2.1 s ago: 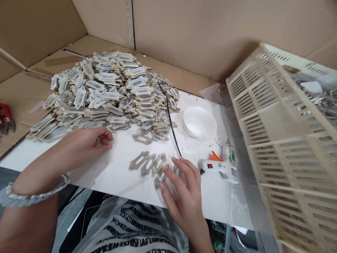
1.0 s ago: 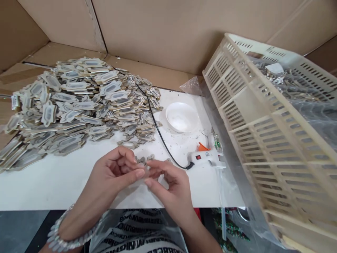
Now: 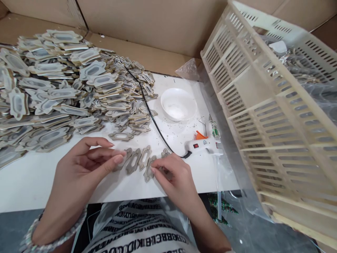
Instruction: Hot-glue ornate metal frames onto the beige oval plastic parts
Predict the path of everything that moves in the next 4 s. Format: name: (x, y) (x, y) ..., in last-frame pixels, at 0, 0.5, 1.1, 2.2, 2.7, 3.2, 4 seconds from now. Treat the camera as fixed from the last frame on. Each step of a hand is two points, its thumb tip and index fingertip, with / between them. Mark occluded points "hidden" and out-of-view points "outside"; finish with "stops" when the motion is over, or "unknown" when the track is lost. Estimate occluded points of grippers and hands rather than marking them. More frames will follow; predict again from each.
beige oval part with ornate frame: (165, 154) (165, 154) (165, 154) (167, 159) (166, 160) (166, 163) (166, 157)
left hand: (123, 155)/(107, 146) (123, 157)/(109, 149) (125, 163)/(114, 157) (146, 172)/(146, 170) (124, 164)/(124, 161) (125, 158)/(126, 155) (146, 153)/(151, 151)
right hand: (154, 166)/(150, 172) (154, 165)/(150, 165) (159, 171)/(150, 167) (168, 163)/(166, 165) (171, 159)/(166, 161) (170, 158)/(166, 160) (163, 169)/(159, 166)

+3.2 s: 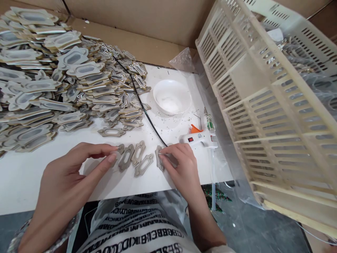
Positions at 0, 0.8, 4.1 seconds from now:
beige oval part with ornate frame: (118, 153) hidden (109, 157)
left hand: (114, 156)/(116, 152) (137, 149)/(143, 147) (110, 181)/(116, 178)
right hand: (164, 153)/(159, 155) (157, 164)/(152, 162) (122, 182)/(117, 173)

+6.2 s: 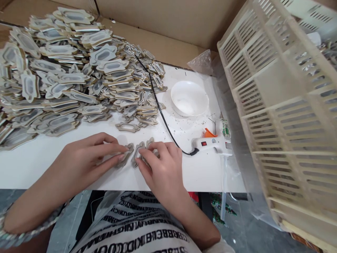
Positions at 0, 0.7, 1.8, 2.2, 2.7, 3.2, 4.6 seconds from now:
white hot glue gun with orange trigger: (219, 143) (219, 143) (226, 137) (278, 135) (306, 172) (284, 128) (257, 156)
beige oval part with ornate frame: (125, 155) (126, 153) (123, 153) (123, 153) (123, 153) (123, 153) (149, 99)
left hand: (124, 155)/(128, 154) (121, 164)/(131, 156) (207, 140)/(209, 134) (223, 148)/(217, 144) (238, 172)/(221, 175) (126, 154)/(123, 136) (116, 126)/(147, 108)
right hand: (138, 155)/(139, 152) (140, 164)/(136, 154) (217, 227)/(210, 223) (201, 226)/(192, 223) (226, 158)/(207, 139) (227, 134)/(228, 120) (202, 148)/(200, 152)

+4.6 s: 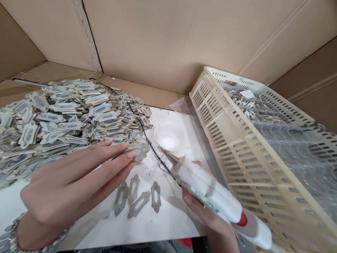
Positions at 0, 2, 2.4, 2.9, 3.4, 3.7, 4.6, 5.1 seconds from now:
white hot glue gun with orange trigger: (213, 197) (220, 175) (212, 163) (205, 157) (203, 156) (194, 167) (169, 198) (166, 194)
beige oval part with ornate frame: (133, 153) (150, 175) (170, 188) (177, 188) (166, 196) (128, 156) (125, 151) (125, 151)
left hand: (105, 173)/(132, 158) (137, 182)/(146, 169) (166, 195)/(156, 178) (161, 204)/(182, 203) (153, 193)/(167, 191) (126, 157)/(125, 149) (112, 163)/(124, 160) (118, 163)/(125, 161)
right hand: (178, 188)/(179, 192) (183, 176)/(179, 175) (182, 188)/(181, 151) (187, 184)/(178, 155) (182, 171)/(178, 157) (168, 175)/(167, 172) (161, 193)/(152, 189) (160, 193)/(151, 188)

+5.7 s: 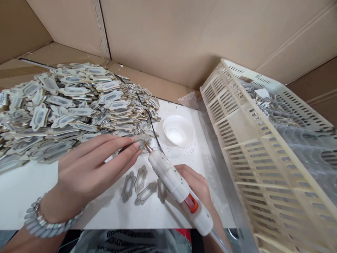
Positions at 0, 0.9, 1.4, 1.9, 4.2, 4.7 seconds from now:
white hot glue gun with orange trigger: (177, 188) (183, 184) (200, 171) (203, 172) (181, 183) (189, 179)
beige oval part with ornate frame: (128, 186) (128, 186) (128, 186) (128, 186) hidden (138, 144)
left hand: (131, 149)/(137, 153) (131, 152)/(136, 150) (134, 138)/(132, 138) (135, 150)/(142, 146) unknown
right hand: (170, 184)/(164, 182) (173, 181)/(170, 184) (181, 170)/(179, 174) (183, 170)/(182, 175) (171, 181)/(170, 186) (174, 177)/(174, 182)

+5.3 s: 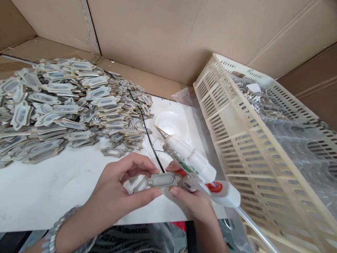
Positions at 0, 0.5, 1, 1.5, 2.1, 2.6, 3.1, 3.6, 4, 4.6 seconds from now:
white hot glue gun with orange trigger: (197, 173) (197, 179) (190, 189) (167, 193) (168, 191) (169, 190) (176, 182) (194, 169) (198, 168) (198, 168)
beige oval part with ornate frame: (164, 181) (162, 192) (114, 157) (102, 158) (104, 160) (106, 159) (99, 160) (127, 129) hidden hidden
left hand: (161, 187)/(155, 171) (161, 182)/(166, 189) (120, 160)/(112, 142) (111, 164)/(94, 157) (113, 164)/(98, 160) (113, 165)/(97, 162) (112, 163)/(82, 165) (129, 128)/(126, 124) (126, 152)/(137, 151) (130, 169)/(136, 165)
right hand: (170, 187)/(158, 167) (168, 199)/(160, 180) (162, 193)/(159, 184) (153, 201)/(150, 193) (152, 196)/(150, 194) (153, 196)/(153, 193) (156, 184)/(161, 189) (170, 173)/(167, 173) (174, 173)/(169, 175) (173, 170)/(174, 182)

